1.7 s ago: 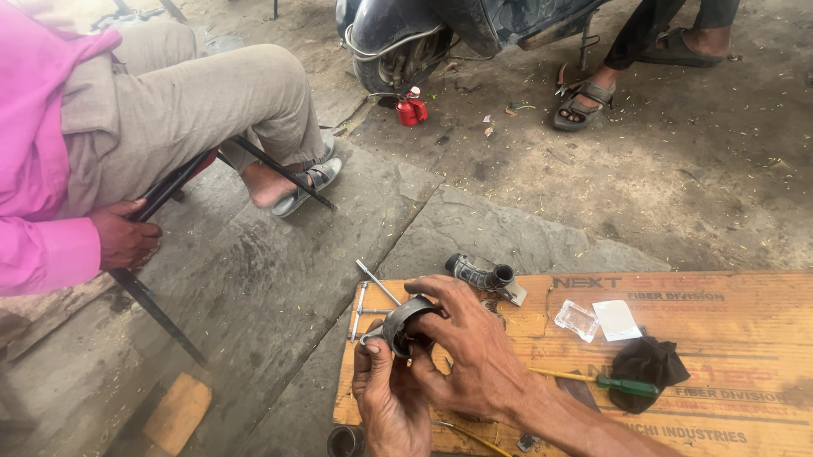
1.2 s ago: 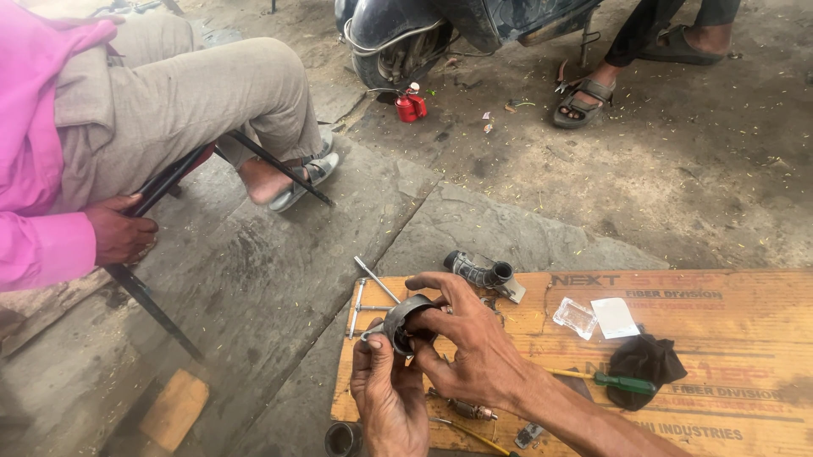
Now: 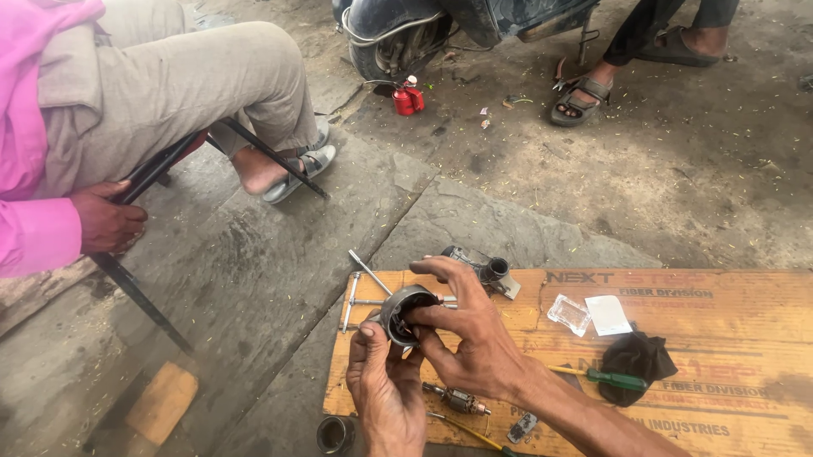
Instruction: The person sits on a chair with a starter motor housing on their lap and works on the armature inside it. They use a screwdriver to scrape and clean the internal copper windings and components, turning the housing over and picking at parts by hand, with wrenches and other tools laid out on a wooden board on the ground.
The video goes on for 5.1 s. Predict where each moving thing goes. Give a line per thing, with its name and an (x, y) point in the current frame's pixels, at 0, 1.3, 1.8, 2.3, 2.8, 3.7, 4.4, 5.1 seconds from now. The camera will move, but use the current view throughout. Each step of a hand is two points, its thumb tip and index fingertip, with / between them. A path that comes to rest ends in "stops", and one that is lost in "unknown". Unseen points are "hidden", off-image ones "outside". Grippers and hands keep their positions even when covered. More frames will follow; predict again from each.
round metal starter motor housing: (408, 316) (413, 314) (415, 310) (416, 313) (407, 311) (411, 321) (364, 342) (364, 332)
long yellow screwdriver shaft: (559, 369) (559, 369) (559, 369) (559, 369) (559, 369) (559, 369) (525, 366) (516, 285)
green screwdriver handle: (617, 378) (617, 378) (617, 378) (617, 378) (617, 378) (617, 378) (605, 379) (624, 315)
left hand: (369, 327)/(383, 322) (380, 324)/(384, 330) (385, 324)/(387, 331) (389, 329)/(392, 334) (366, 330)/(387, 318) (371, 333)/(397, 323) (302, 347)/(353, 316) (311, 340)/(351, 317)
right hand: (423, 334)/(410, 320) (418, 332)/(421, 322) (418, 328)/(425, 318) (423, 329)/(425, 321) (425, 335)/(426, 323) (436, 354)/(427, 343) (574, 359)/(581, 360) (621, 338)/(587, 299)

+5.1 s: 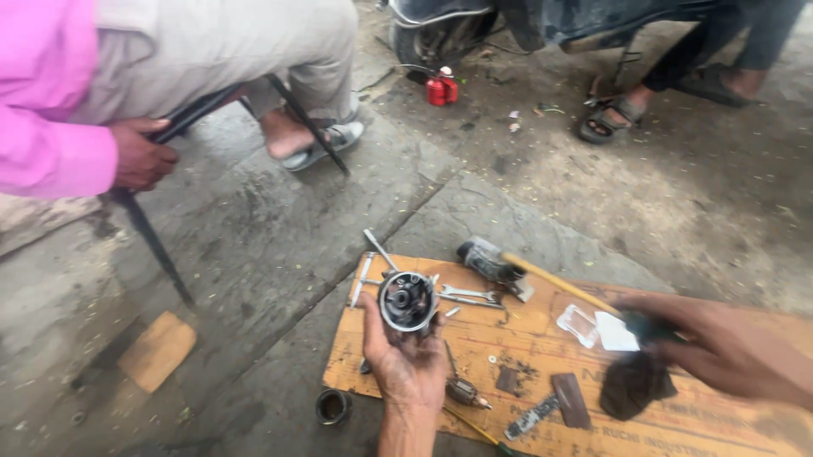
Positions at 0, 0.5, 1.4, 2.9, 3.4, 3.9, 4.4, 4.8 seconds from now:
round metal starter motor housing: (408, 301) (391, 323) (393, 325) (407, 323) (404, 323) (411, 321) (419, 323) (401, 319)
long yellow screwdriver shaft: (555, 281) (504, 372) (494, 390) (496, 385) (515, 369) (515, 362) (521, 366) (523, 328)
green screwdriver handle: (650, 328) (619, 407) (594, 446) hidden (646, 413) (647, 402) (648, 404) (655, 384)
left hand: (356, 301)/(396, 285) (358, 307)/(374, 289) (361, 310)/(376, 291) (392, 311)/(400, 293) (378, 308)/(391, 292) (385, 303)/(400, 293) (388, 303)/(408, 294) (366, 316)/(406, 292)
right hand: (652, 346)/(620, 304) (626, 439)/(591, 395) (594, 446)/(579, 426) (587, 456)/(570, 425) (618, 413)/(611, 399) (619, 411)/(617, 379) (635, 416)/(626, 389) (635, 399)/(618, 360)

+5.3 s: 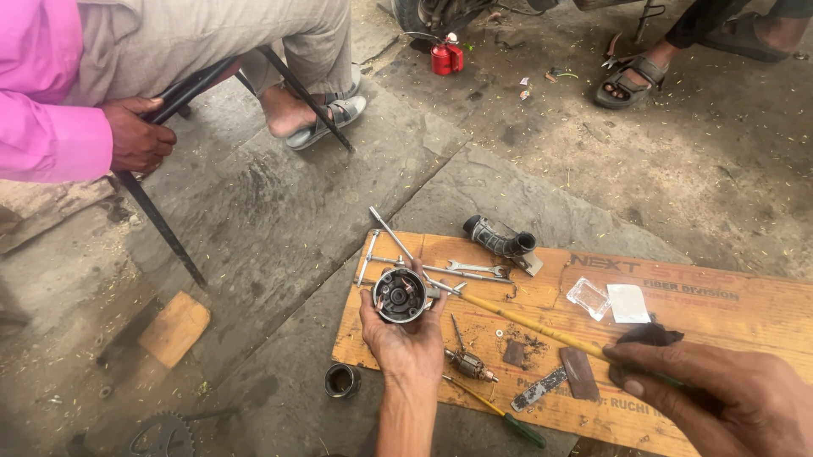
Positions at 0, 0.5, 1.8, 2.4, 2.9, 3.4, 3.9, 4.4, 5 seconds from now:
round metal starter motor housing: (399, 294) (405, 298) (387, 308) (392, 313) (390, 314) (392, 314) (394, 316) (394, 301) (411, 300)
long yellow screwdriver shaft: (523, 321) (666, 221) (544, 377) (514, 379) (528, 374) (520, 378) (530, 376) (549, 342) (555, 337)
green screwdriver handle: (654, 373) (614, 381) (595, 335) stops
left hand: (362, 295)/(388, 269) (372, 292)/(399, 265) (349, 301)/(380, 266) (352, 305)/(384, 274) (349, 307)/(378, 282) (351, 308)/(378, 282) (352, 308)/(381, 283) (352, 304)/(382, 278) (368, 295)/(389, 283)
right hand: (638, 388)/(622, 361) (624, 319)/(611, 315) (457, 334)/(480, 327) (443, 338)/(464, 330) (442, 334)/(462, 327) (442, 335)/(464, 330) (445, 332)/(461, 326) (459, 304)/(476, 303) (462, 307)/(478, 305)

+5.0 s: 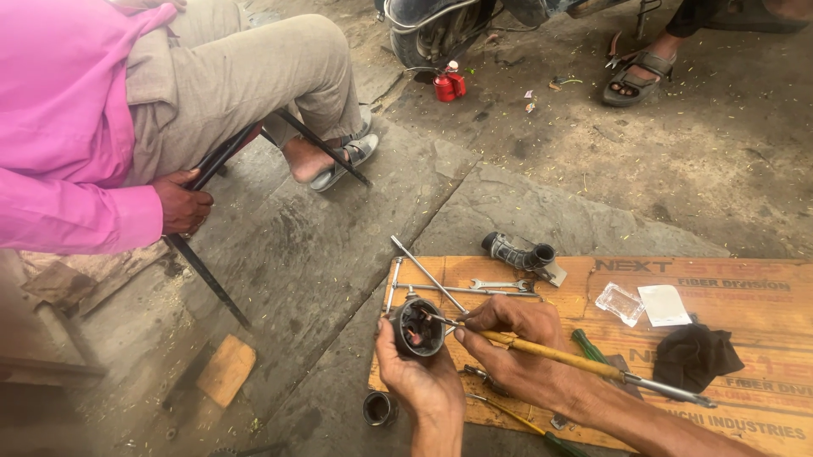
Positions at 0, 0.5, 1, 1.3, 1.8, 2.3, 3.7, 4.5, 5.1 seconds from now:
round metal starter motor housing: (418, 328) (409, 329) (419, 329) (420, 329) (453, 328) (443, 326) (404, 334) (438, 337) (415, 328)
long yellow screwdriver shaft: (559, 355) (595, 304) (556, 361) (590, 349) (495, 275) (495, 257) (431, 308) (461, 312) (543, 333)
green screwdriver handle: (589, 348) (589, 348) (589, 348) hidden hidden hidden (579, 298) (570, 333) (666, 348)
left hand: (376, 327)/(395, 313) (376, 329)/(401, 301) (378, 325)/(409, 302) (379, 324)/(405, 308) (413, 318)/(433, 309) (401, 314)/(427, 304) (367, 322)/(388, 294) (402, 316)/(422, 290) (380, 317)/(396, 299)
right hand: (463, 333)/(479, 330) (482, 314)/(495, 313) (463, 335)/(478, 335) (470, 324)/(477, 326) (470, 321)/(470, 316) (508, 277)/(494, 283) (564, 318)/(534, 294) (539, 317)/(515, 318) (689, 379)/(661, 350)

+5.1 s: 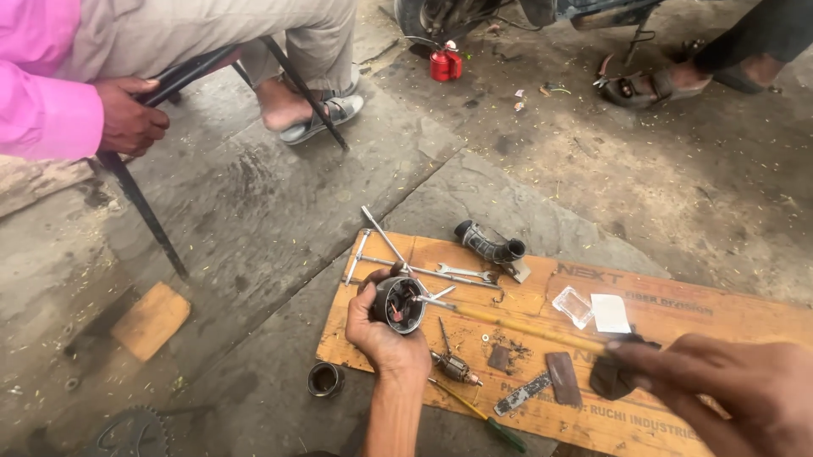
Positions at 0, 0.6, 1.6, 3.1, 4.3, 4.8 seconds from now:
round metal starter motor housing: (399, 303) (400, 307) (410, 305) (405, 306) (492, 312) (510, 321)
long yellow screwdriver shaft: (520, 328) (503, 343) (511, 355) (495, 354) (586, 399) (586, 399)
green screwdriver handle: (629, 355) (601, 370) (609, 388) hidden outside outside
left hand: (364, 287)/(384, 271) (367, 290)/(385, 274) (397, 290)/(404, 280) (387, 289)/(400, 276) (471, 277)/(483, 273) (495, 286)/(505, 280)
right hand: (651, 384)/(628, 356) (621, 399)/(591, 363) (594, 380)/(600, 364) (607, 424)/(581, 386) (540, 315)/(529, 301) (530, 328)/(521, 310)

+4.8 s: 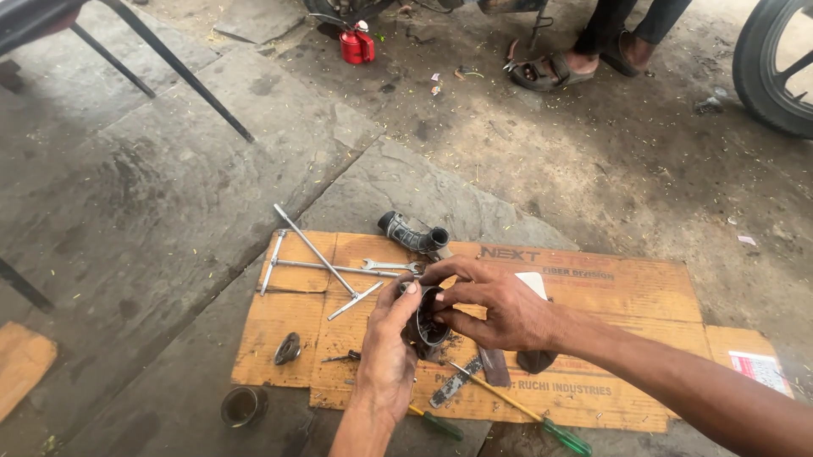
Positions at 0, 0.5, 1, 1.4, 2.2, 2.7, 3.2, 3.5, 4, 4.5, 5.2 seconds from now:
right hand: (445, 323)/(435, 306) (449, 330)/(438, 317) (454, 339)/(442, 329) (454, 346)/(444, 340) (453, 356)/(437, 334) (453, 345)/(440, 334) (450, 343)/(443, 329) (450, 333)/(448, 320) (453, 335)/(445, 323) (447, 336)/(446, 321) (446, 336)/(433, 326)

